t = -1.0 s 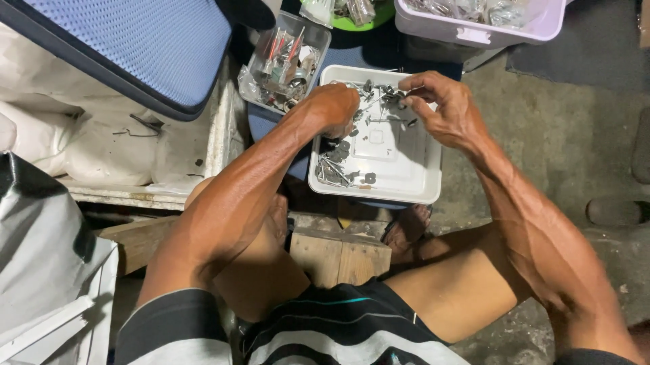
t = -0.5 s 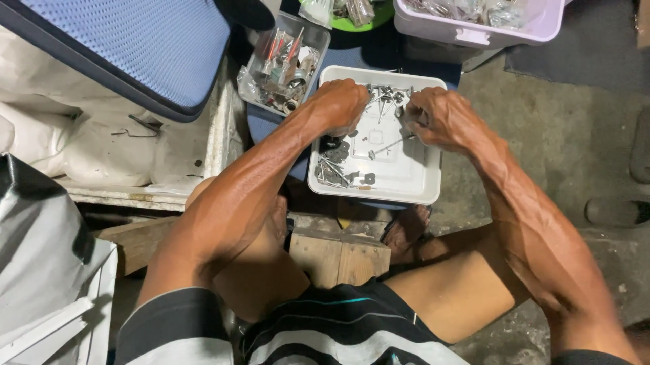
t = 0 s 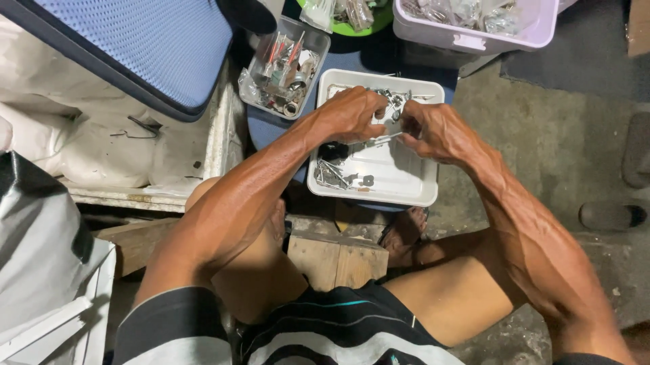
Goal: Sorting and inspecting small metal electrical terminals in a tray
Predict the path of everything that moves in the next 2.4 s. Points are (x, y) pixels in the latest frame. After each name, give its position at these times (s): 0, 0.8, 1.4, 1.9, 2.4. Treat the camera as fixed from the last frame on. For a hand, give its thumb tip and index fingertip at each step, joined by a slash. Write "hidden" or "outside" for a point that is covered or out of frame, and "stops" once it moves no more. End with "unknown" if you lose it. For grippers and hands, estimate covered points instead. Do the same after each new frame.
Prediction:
long thin metal terminal pin: (384, 139) (395, 117) (397, 120) (387, 124) (387, 124)
left hand: (381, 127)/(376, 125) (401, 121)/(413, 105) (397, 129)/(399, 119) (370, 110)/(382, 94) (374, 119)/(375, 111)
right hand: (403, 138)/(405, 125) (407, 112)/(412, 108) (402, 120)/(407, 112) (416, 123)/(412, 118) (414, 126)/(403, 107)

